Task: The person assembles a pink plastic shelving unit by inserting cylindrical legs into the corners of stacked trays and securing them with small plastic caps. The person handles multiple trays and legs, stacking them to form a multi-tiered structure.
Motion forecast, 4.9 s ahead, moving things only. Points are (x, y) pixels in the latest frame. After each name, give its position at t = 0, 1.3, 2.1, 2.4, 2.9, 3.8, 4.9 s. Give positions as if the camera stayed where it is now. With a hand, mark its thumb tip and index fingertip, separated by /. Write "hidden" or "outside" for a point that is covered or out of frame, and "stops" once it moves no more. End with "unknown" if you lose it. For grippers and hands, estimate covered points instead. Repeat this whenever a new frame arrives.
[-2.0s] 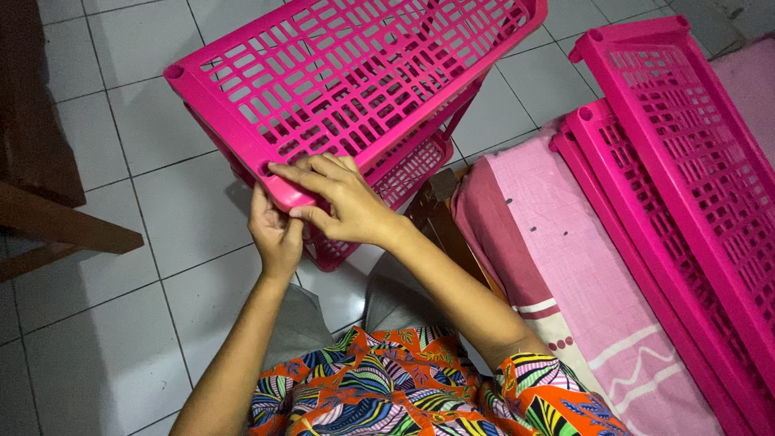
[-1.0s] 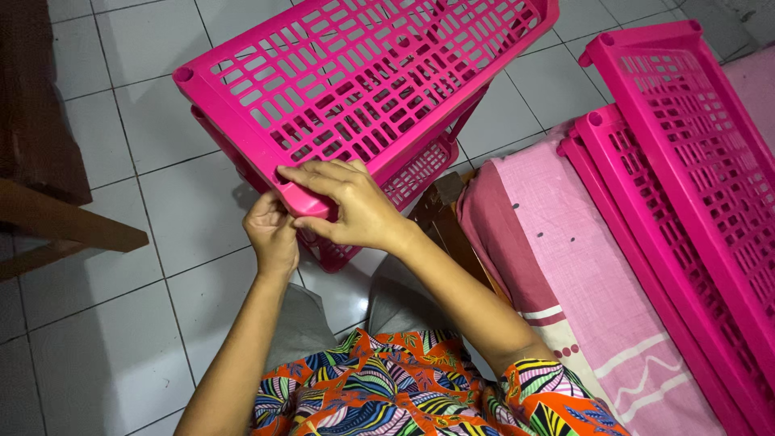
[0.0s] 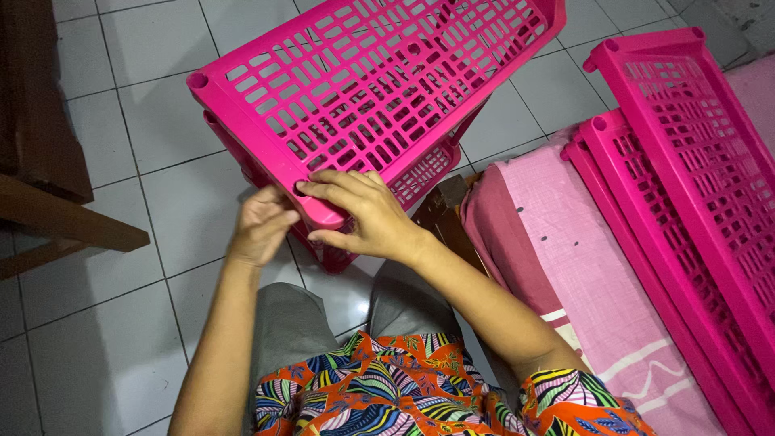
pink plastic shelving unit: (380, 92) (392, 90) (390, 91) (377, 82) (368, 82) (285, 119) (281, 113)
left hand: (290, 219)/(292, 195) (228, 126)/(223, 103) (211, 111)/(217, 90) (245, 122)/(178, 91) (287, 183)/(228, 159) (34, 154)/outside (136, 148)/(111, 126)
right hand: (314, 243)/(302, 186) (251, 145)/(200, 77) (234, 147)/(221, 80) (344, 194)/(337, 141) (316, 187)/(312, 161) (473, 86)/(491, 62) (462, 92)/(481, 65)

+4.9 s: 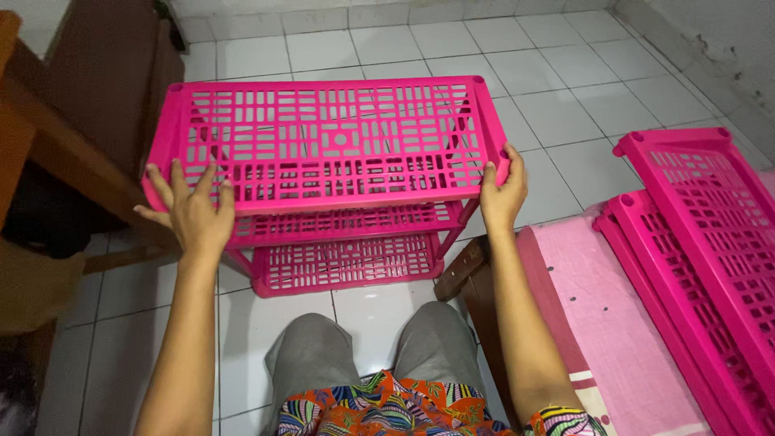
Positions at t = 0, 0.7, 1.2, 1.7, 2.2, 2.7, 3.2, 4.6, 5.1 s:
pink plastic shelving unit: (339, 170) (55, 364) stops
left hand: (227, 185)/(215, 169) (2, 377)/outside unknown
right hand: (491, 163)/(507, 143) (48, 360)/(11, 351) unknown

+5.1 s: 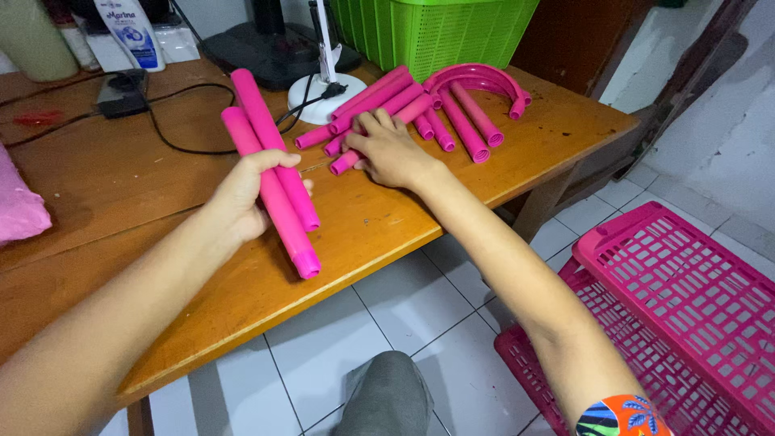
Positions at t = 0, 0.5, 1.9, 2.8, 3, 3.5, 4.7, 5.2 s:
pink cylindrical leg: (270, 191) (310, 221) (588, 282) (525, 266) (530, 296) (563, 271) (582, 277) (583, 280)
pink cylindrical leg: (276, 150) (310, 162) (629, 223) (551, 223) (557, 249) (570, 231) (595, 242) (596, 245)
pink cylindrical leg: (383, 133) (325, 168) (623, 260) (550, 250) (555, 280) (583, 247) (605, 258) (604, 263)
pink cylindrical leg: (375, 117) (369, 155) (675, 331) outside outside (714, 250) (667, 217) (674, 216)
left hand: (293, 158)/(289, 157) (333, 168)/(342, 175) (615, 287)/(609, 269) (542, 268)/(536, 265) (546, 298)/(540, 293) (593, 263)/(578, 250) (609, 274)/(605, 260) (609, 276)/(605, 266)
right hand: (358, 167)/(346, 147) (364, 212)/(366, 203) (710, 390)/(697, 384) (754, 365)/(727, 346) (755, 352)/(743, 343) (643, 260)/(655, 252) (627, 252)/(642, 244) (631, 256)/(643, 250)

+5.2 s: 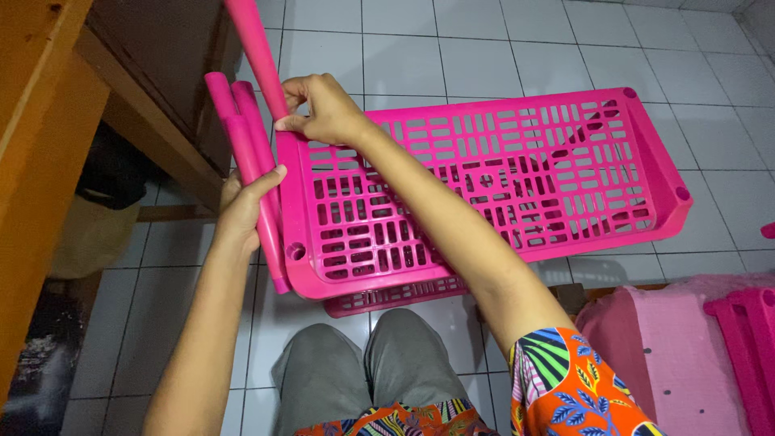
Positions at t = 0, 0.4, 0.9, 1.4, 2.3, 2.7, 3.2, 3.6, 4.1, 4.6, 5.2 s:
pink cylindrical leg: (258, 203) (262, 205) (253, 209) (213, 274) (253, 276) stops
pink cylindrical leg: (241, 145) (245, 145) (216, 144) (177, 191) (225, 218) (227, 216) (229, 215) (229, 212) (234, 214) (232, 217) (227, 214)
pink cylindrical leg: (263, 161) (267, 160) (241, 163) (194, 264) (373, 200) (354, 201) (283, 184) (244, 202) (234, 220) (232, 216) (225, 211)
pink cylindrical leg: (259, 58) (268, 60) (258, 65) (236, 158) stops
left hand: (280, 169)/(274, 154) (286, 173)/(278, 156) (275, 177)/(249, 163) (233, 233)/(232, 224) (275, 245)/(255, 231) (273, 243)/(258, 234) (272, 241)/(258, 235) (272, 241)/(260, 231) (274, 242)/(265, 230) (277, 244)/(267, 235) (272, 242)/(261, 231)
right hand: (280, 127)/(283, 111) (290, 133)/(276, 122) (277, 135)/(280, 118) (251, 282)/(275, 288) (314, 221)/(308, 204) (289, 226)/(283, 207) (273, 239)/(275, 217) (282, 249)/(280, 224) (276, 260)/(271, 227) (277, 257)/(278, 234) (271, 259)/(270, 224)

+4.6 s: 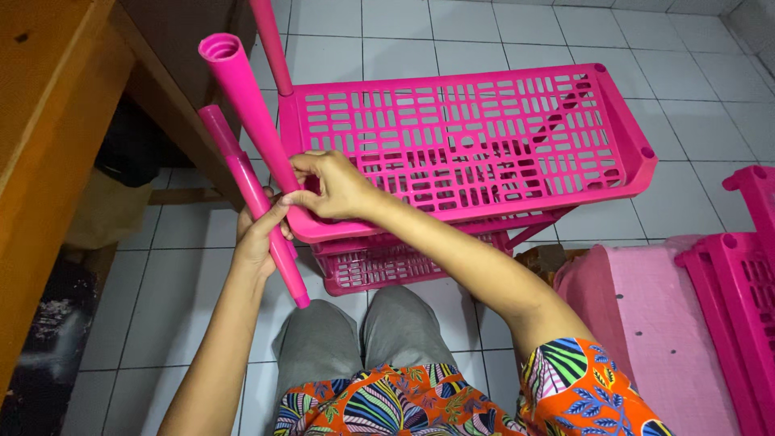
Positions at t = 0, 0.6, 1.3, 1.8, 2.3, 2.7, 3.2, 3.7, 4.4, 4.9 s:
pink plastic shelving unit: (455, 157) (455, 157) (430, 156) (391, 160) (379, 161) stops
pink cylindrical leg: (269, 230) (264, 229) (241, 231) (361, 274) (397, 210) (577, 155) (649, 102) (630, 70) (597, 46) (575, 33)
pink cylindrical leg: (246, 176) (241, 175) (183, 181) (359, 204) (407, 134) (454, 131) (484, 91) (497, 76) (500, 80) (499, 83)
pink cylindrical leg: (258, 121) (251, 121) (175, 93) (175, 93) (175, 93) (175, 93) hidden hidden hidden hidden
left hand: (286, 201)/(276, 196) (281, 202)/(271, 193) (250, 204)/(228, 201) (388, 264)/(364, 242) (427, 192)/(412, 193) (480, 142)/(464, 151) (503, 125)/(507, 107) (520, 130)/(501, 88) (524, 132)/(505, 91) (524, 134)/(505, 94)
right hand: (287, 205)/(288, 185) (281, 207)/(280, 178) (402, 222)/(401, 203) (360, 224)/(359, 204) (410, 265)/(411, 213) (558, 190)/(541, 167) (574, 120)/(603, 101) (561, 89)/(569, 83) (548, 90)/(562, 73) (546, 96)/(558, 76)

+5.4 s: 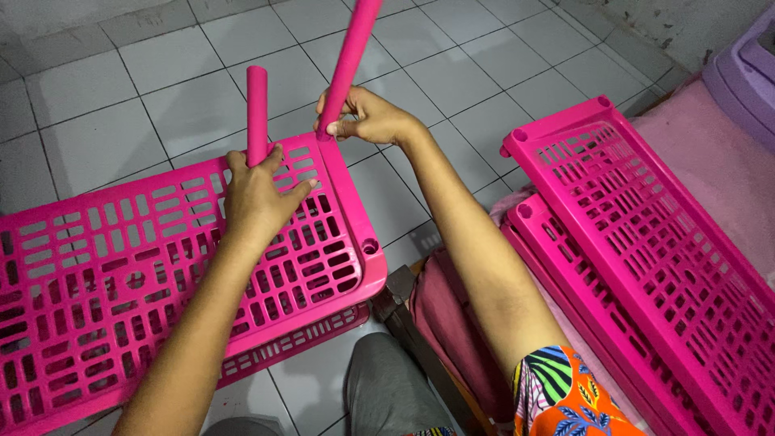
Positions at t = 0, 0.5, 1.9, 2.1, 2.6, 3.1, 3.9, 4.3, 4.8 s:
pink cylindrical leg: (348, 63) (320, 63) (320, 66) (319, 66) (323, 62) stops
pink cylindrical leg: (257, 144) (260, 143) (262, 145) (262, 146) (262, 145) (256, 158) (261, 163) stops
left hand: (315, 186)/(276, 148) (316, 185)/(277, 148) (318, 187)/(280, 151) (319, 187)/(280, 150) (307, 184)/(282, 146) (303, 195)/(283, 156) (309, 207)/(288, 164) stops
right hand: (328, 133)/(321, 115) (329, 138)/(317, 122) (324, 142)/(315, 126) (319, 144)/(315, 125) (322, 142)/(323, 119) (311, 140)/(331, 112) (324, 141)/(319, 120) (324, 146)/(337, 128) (319, 140)/(320, 117)

